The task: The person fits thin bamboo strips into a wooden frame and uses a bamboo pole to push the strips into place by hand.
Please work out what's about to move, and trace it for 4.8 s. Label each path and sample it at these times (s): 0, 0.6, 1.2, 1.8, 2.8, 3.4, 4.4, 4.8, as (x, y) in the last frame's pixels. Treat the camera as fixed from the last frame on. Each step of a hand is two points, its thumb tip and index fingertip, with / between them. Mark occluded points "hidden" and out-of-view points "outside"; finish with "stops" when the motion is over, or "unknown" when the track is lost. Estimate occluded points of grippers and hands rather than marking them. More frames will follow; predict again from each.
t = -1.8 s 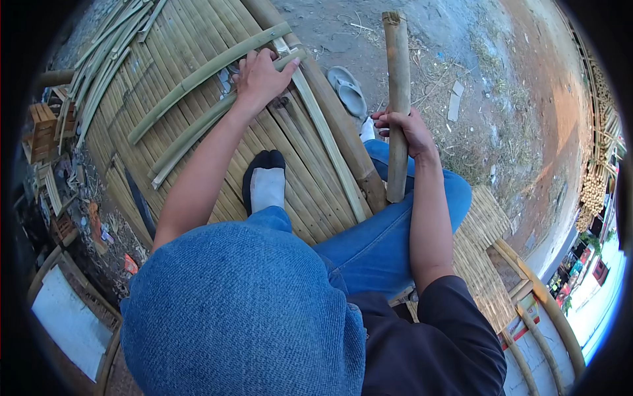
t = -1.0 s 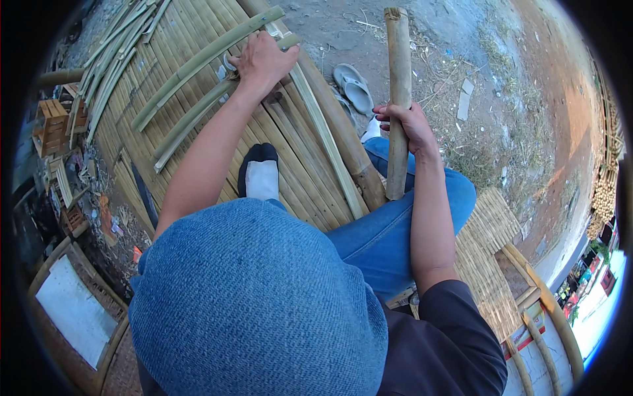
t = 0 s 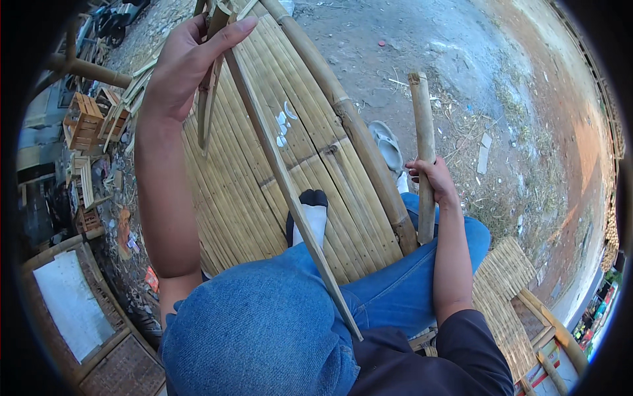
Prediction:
frame of nailed bamboo strips: (239, 77) (142, 121) (148, 121) (170, 118) (176, 127) (193, 125) (213, 112) (203, 118)
left hand: (246, 24)/(245, 27) (95, 94)/(111, 40) (91, 112)/(124, 33) (74, 75)/(111, 45) (72, 79)/(130, 40) (92, 64)/(144, 53) (83, 83)/(143, 53) (102, 67)/(161, 51)

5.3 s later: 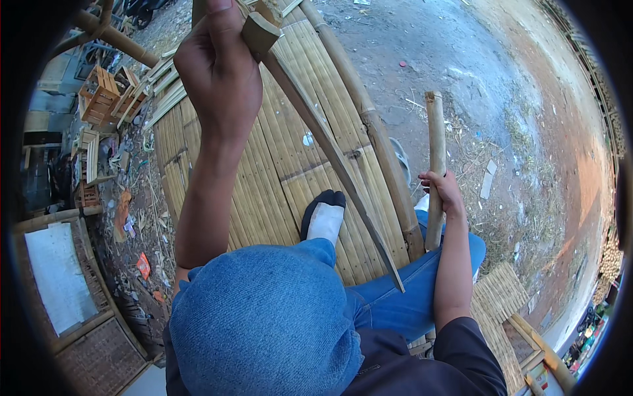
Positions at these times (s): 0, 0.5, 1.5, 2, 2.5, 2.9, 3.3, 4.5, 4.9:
frame of nailed bamboo strips: (295, 94) (290, 99) (290, 108) (275, 111) (251, 106) (201, 88) (208, 93) (250, 62) (201, 81)
left hand: (193, 13)/(240, 26) (199, 18)/(244, 26) (214, 36)/(268, 35) (196, 29)/(246, 29) (176, 26)/(223, 27) (114, 50)/(171, 27) (115, 76)/(177, 35) (151, 42)/outside (89, 72)/(152, 20)

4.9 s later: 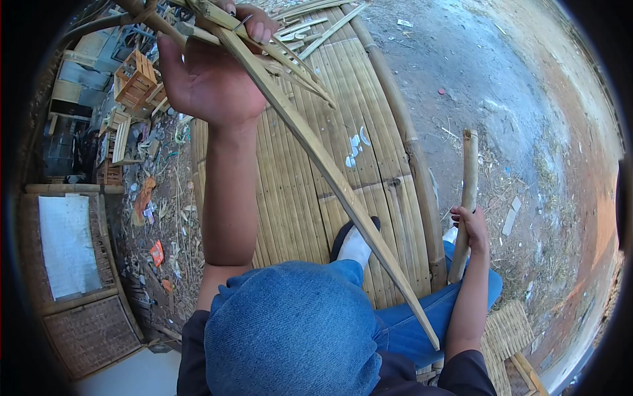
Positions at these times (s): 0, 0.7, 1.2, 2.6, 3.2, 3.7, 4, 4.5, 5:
thick bamboo pole: (469, 203) (470, 202) (471, 203) (518, 180) (434, 180) (425, 206) (429, 207) (427, 205) (429, 193)
frame of nailed bamboo strips: (272, 91) (259, 105) (286, 107) (338, 128) (336, 160) (348, 173) (357, 171) (361, 173) (355, 166)
left hand: (146, 54)/(225, 13) (159, 59)/(221, 31) (186, 81)/(268, 13) (266, 73)/(301, 69) (284, 102)/(320, 98) (317, 129)/(340, 124) (347, 139)/(358, 144) (366, 163)/(343, 150) (363, 159)/(341, 146)
right hand: (456, 208)/(456, 209) (456, 208)/(457, 209) (457, 208)/(458, 209) (493, 196)/(498, 195) (422, 199)/(422, 192) (412, 222)/(409, 215) (414, 222)/(411, 215) (410, 224)/(408, 215) (407, 212)/(409, 205)

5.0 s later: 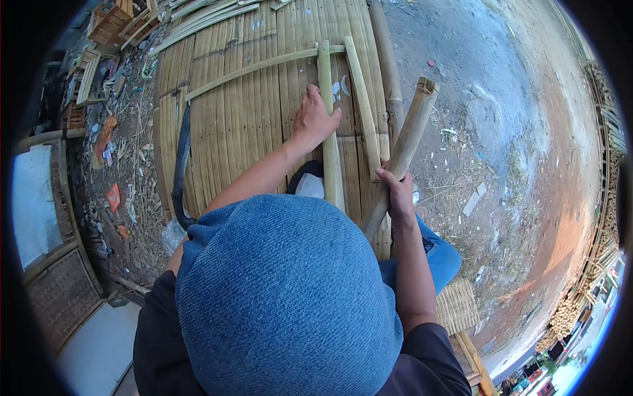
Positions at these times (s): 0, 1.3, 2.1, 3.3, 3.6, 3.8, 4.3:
thick bamboo pole: (403, 156) (404, 162) (402, 163) (394, 166) stops
frame of nailed bamboo strips: (328, 114) (329, 119) (330, 121) (330, 143) (333, 135) (337, 136) (337, 131)
left hand: (338, 108)/(317, 91) (338, 119)/(321, 113) (335, 128)/(325, 129) (325, 134)/(326, 131) (334, 137)/(333, 131) (338, 137)/(336, 129) (341, 135)/(334, 131)

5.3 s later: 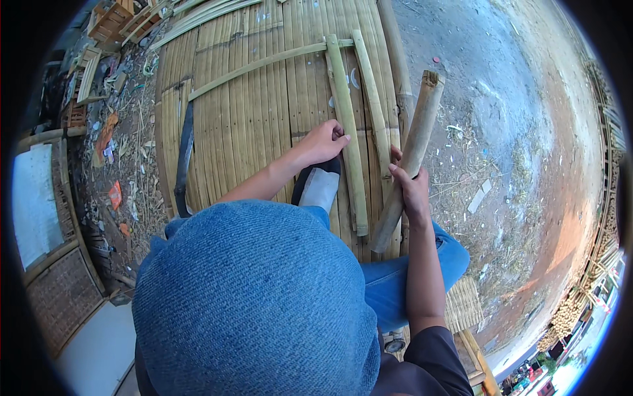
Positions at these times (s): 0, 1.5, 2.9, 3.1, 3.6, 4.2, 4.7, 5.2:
thick bamboo pole: (411, 158) (392, 164) (425, 134) (423, 127) (423, 111) (415, 111) stops
frame of nailed bamboo strips: (348, 124) (362, 106) (378, 103) (373, 108) (373, 119) (368, 122) stops
left hand: (348, 137)/(339, 134) (373, 109)/(360, 99) (371, 116)/(358, 107) (356, 128)/(347, 113) (357, 142)/(349, 129) (351, 142)/(343, 132) (353, 146)/(344, 132) (350, 142)/(337, 125)
right hand: (392, 167)/(396, 148) (374, 183)/(388, 178) (408, 132)/(428, 128) (408, 121)/(422, 120) (404, 107)/(423, 99) (393, 109)/(419, 99) stops

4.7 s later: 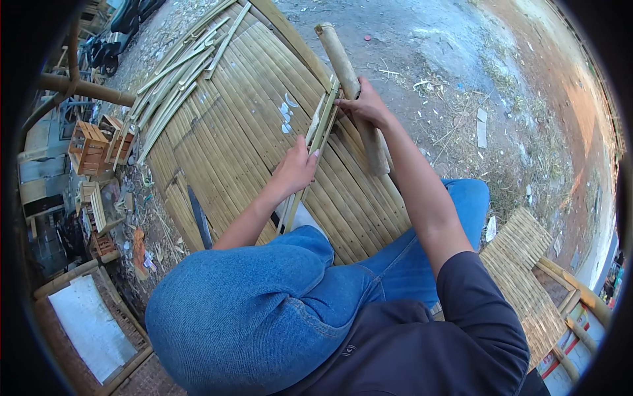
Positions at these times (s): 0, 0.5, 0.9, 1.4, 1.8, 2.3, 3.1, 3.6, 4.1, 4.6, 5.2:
thick bamboo pole: (354, 93) (353, 96) (354, 93) (364, 98) (356, 121) (364, 134) (357, 159) (366, 157) (351, 162) (363, 162) (352, 162)
frame of nailed bamboo strips: (320, 129) (319, 129) (316, 129) (306, 123) (304, 130) (304, 134) (306, 136) (308, 137) (310, 142) (310, 144) (307, 137)
left hand: (317, 152)/(306, 146) (312, 151)/(298, 145) (305, 0)/outside outside/(289, 28) outside/(285, 22) outside/(288, 19) outside/(285, 20) outside/(287, 11) outside/(289, 15) outside/(286, 12) outside/(286, 10)
right hand: (334, 102)/(352, 80) (334, 105)/(351, 84) (342, 105)/(354, 82) (346, 109)/(366, 91) (338, 142)/(362, 118) (345, 152)/(374, 131) (344, 177)/(366, 155) (346, 175)/(373, 157) (338, 176)/(361, 159) (345, 175)/(370, 159) (342, 177)/(363, 156)

